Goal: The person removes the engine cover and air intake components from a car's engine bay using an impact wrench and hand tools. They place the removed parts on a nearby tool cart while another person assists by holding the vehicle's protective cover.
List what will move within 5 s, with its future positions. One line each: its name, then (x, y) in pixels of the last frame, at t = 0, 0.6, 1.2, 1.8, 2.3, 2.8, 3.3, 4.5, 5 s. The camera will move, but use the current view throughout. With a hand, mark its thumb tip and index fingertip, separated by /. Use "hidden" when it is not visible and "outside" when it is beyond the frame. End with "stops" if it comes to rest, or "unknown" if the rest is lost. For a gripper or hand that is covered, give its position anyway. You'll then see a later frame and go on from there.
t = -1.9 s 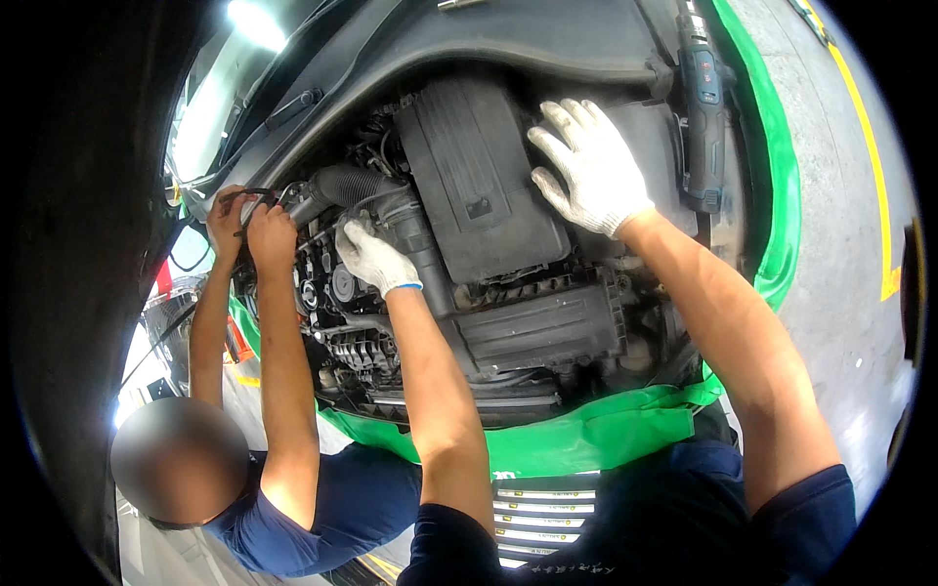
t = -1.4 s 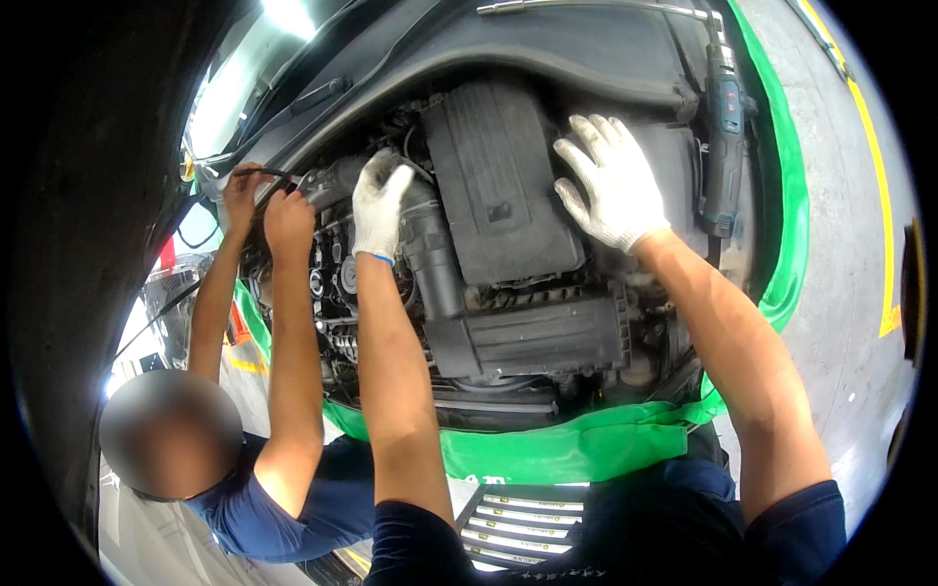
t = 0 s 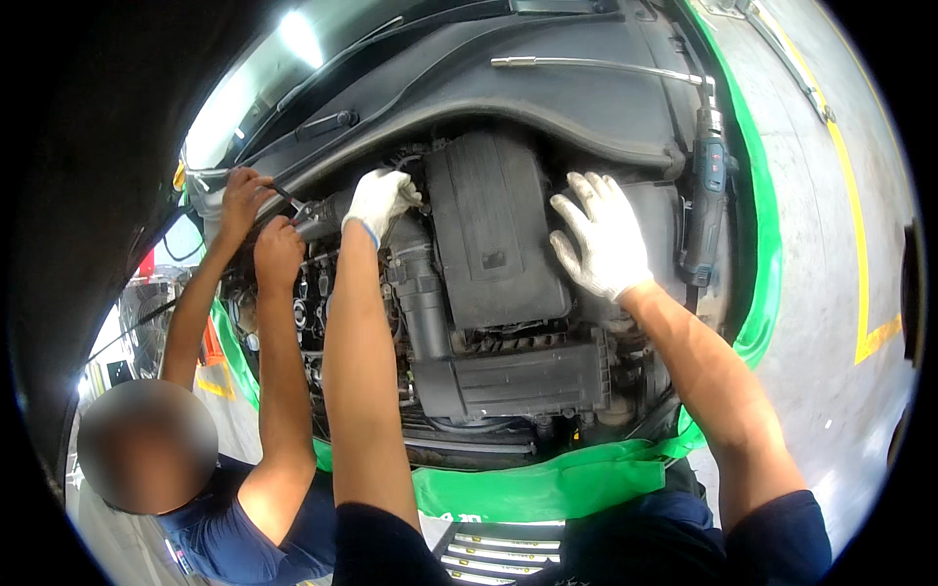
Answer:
black air filter housing with intake duct: (510, 382) (510, 382) (510, 382) (510, 382) (510, 382) (510, 382) (510, 382) (522, 372) (521, 355)
thin black rubber hose: (410, 188) (493, 153) (478, 170) stops
left hand: (403, 179)/(407, 184) (503, 154)/(491, 145) (530, 328)/(514, 309) (449, 459)/(447, 474) (403, 345)/(371, 347) (343, 194)/(367, 193) (350, 196)/(374, 195) (447, 397)/(439, 405) (413, 391)/(433, 380)

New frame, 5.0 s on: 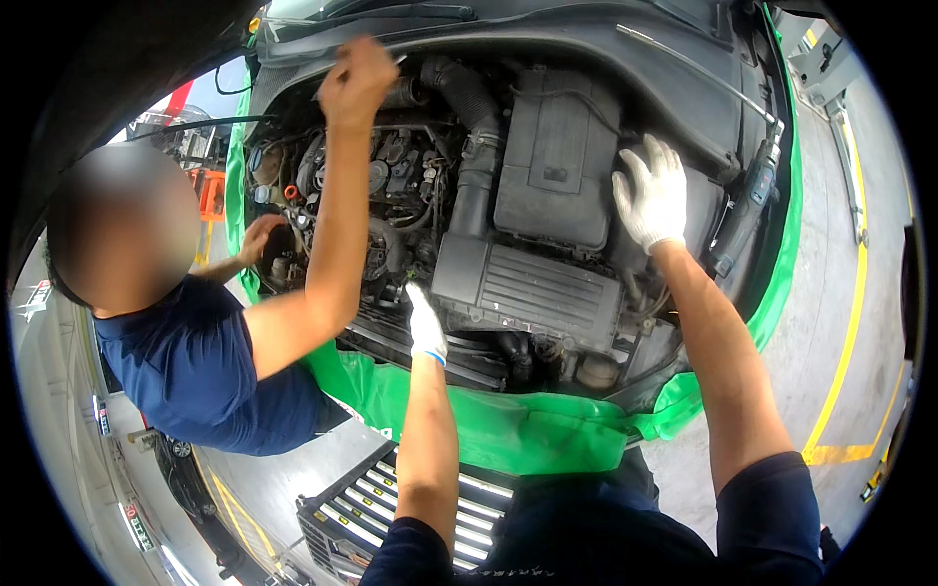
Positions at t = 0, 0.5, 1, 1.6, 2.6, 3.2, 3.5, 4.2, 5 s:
black air filter housing with intake duct: (528, 289) (529, 287) (536, 300) (537, 303) (431, 417) outside outside outside outside
left hand: (411, 285)/(429, 286) (433, 296)/(440, 307) (399, 305)/(414, 331) (400, 297)/(414, 318) (319, 378)/(325, 369) (155, 529)/(154, 501) outside/(286, 571) outside (391, 573)/(398, 563)
right hand: (619, 175)/(628, 151) (618, 175)/(628, 154) (611, 174)/(626, 151) (598, 282)/(607, 286) (553, 396)/(592, 361) outside/(542, 555) outside outside outside

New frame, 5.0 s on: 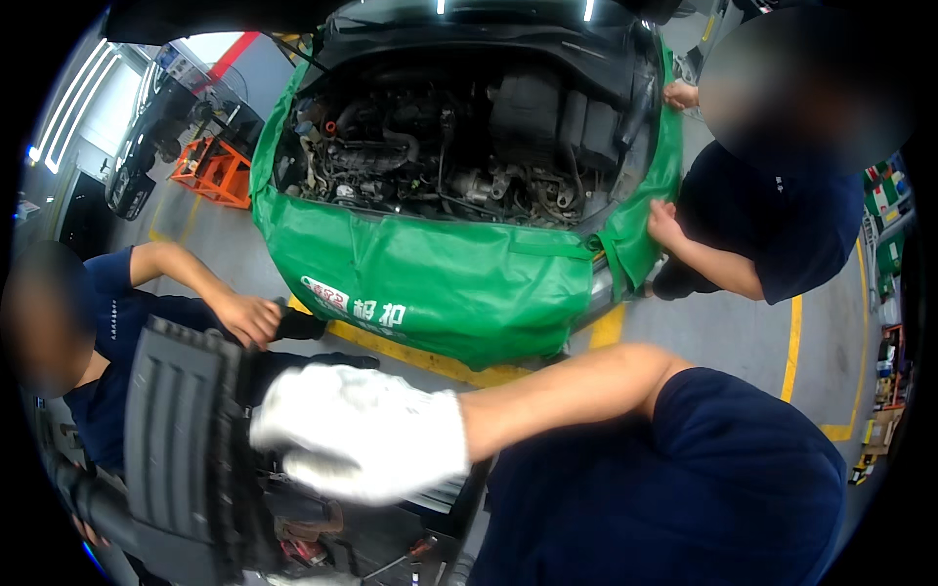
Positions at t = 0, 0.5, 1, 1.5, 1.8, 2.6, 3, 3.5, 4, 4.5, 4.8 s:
black air filter housing with intake duct: (191, 447) (310, 14) (310, 14) (310, 14) (310, 14) (310, 14) (310, 14) (310, 14) (310, 14) hidden hidden
thin black rubber hose: (536, 72) (536, 72) (536, 72) (536, 72) (536, 72) (536, 72) (536, 72) (536, 72) (536, 72) (521, 78) (514, 87)
left hand: (346, 490)/(354, 487) (345, 439)/(353, 436) (436, 412)/(433, 418) (452, 438)/(450, 446) (460, 436)/(456, 442) (483, 472)/(472, 469) (461, 471)/(469, 477) (461, 463)/(470, 468) (438, 370)/(436, 376) (398, 221)/(372, 240) (394, 230)/(370, 243)
right hand: (304, 482)/(275, 439) (537, 393)/(496, 378) (526, 156)/(520, 166) (535, 132)/(529, 142) (526, 139)/(525, 143) (522, 139)/(520, 155) (513, 120)/(521, 138) (511, 115)/(521, 129) (528, 137)/(526, 162) (510, 86)/(510, 83) (514, 100)/(513, 100)

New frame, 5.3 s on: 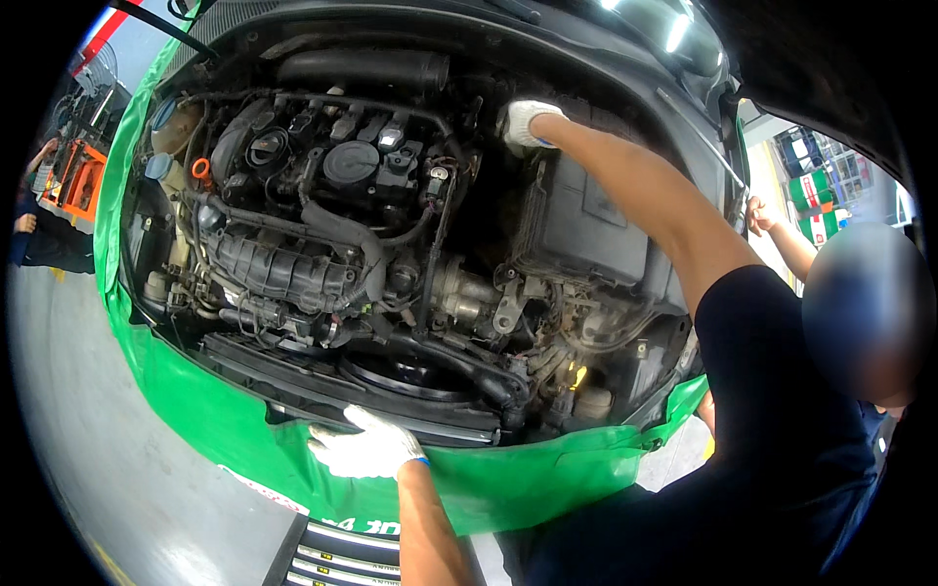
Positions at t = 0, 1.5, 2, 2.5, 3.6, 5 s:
black plastic battery cover: (589, 217) (711, 510) outside outside hidden hidden
left hand: (342, 410)/(310, 432) outside/(453, 585) outside outside outside outside
right hand: (518, 141)/(522, 136) (695, 440)/(666, 424) outside outside/(495, 577) outside/(484, 573) (523, 509)/(517, 491)

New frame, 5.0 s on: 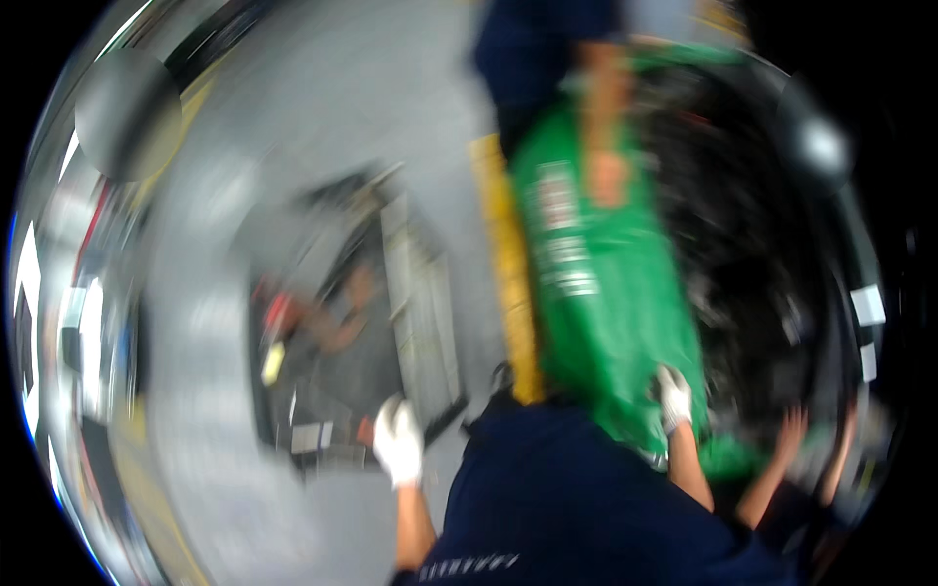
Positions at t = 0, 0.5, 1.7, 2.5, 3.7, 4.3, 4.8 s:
left hand: (405, 406)/(400, 399) (471, 308)/(463, 297) (646, 291)/(648, 273) (670, 296)/(697, 268) (674, 305)/(698, 274) unknown
right hand: (660, 367)/(657, 366) (777, 443)/(785, 465) (663, 407)/(688, 413) (667, 401)/(688, 411) (665, 410)/(688, 418) unknown

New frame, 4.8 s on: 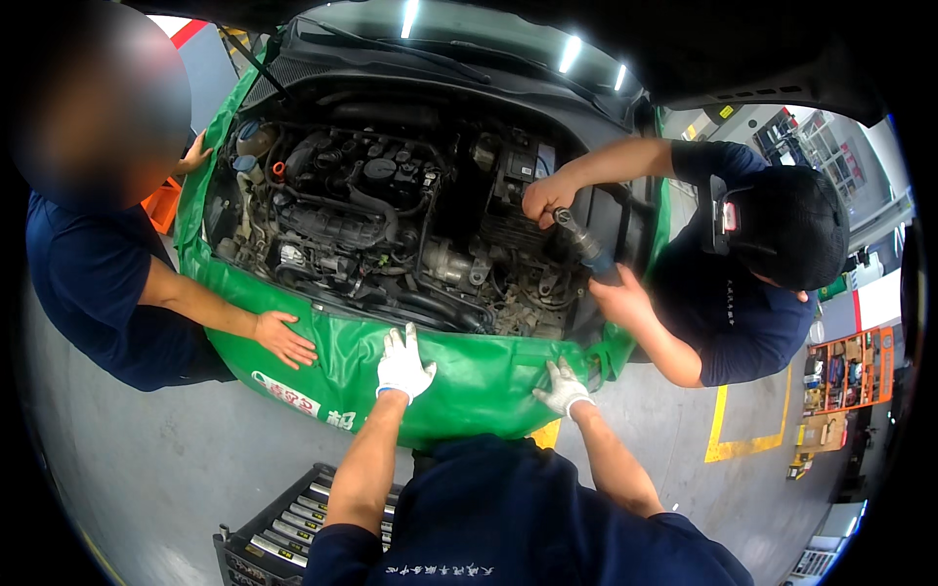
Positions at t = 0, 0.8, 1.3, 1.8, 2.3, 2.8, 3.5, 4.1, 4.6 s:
tool drawer with sockets: (286, 552) (286, 552) (286, 552) (286, 552) (286, 552) (286, 552) (286, 552) (348, 584) (363, 557)

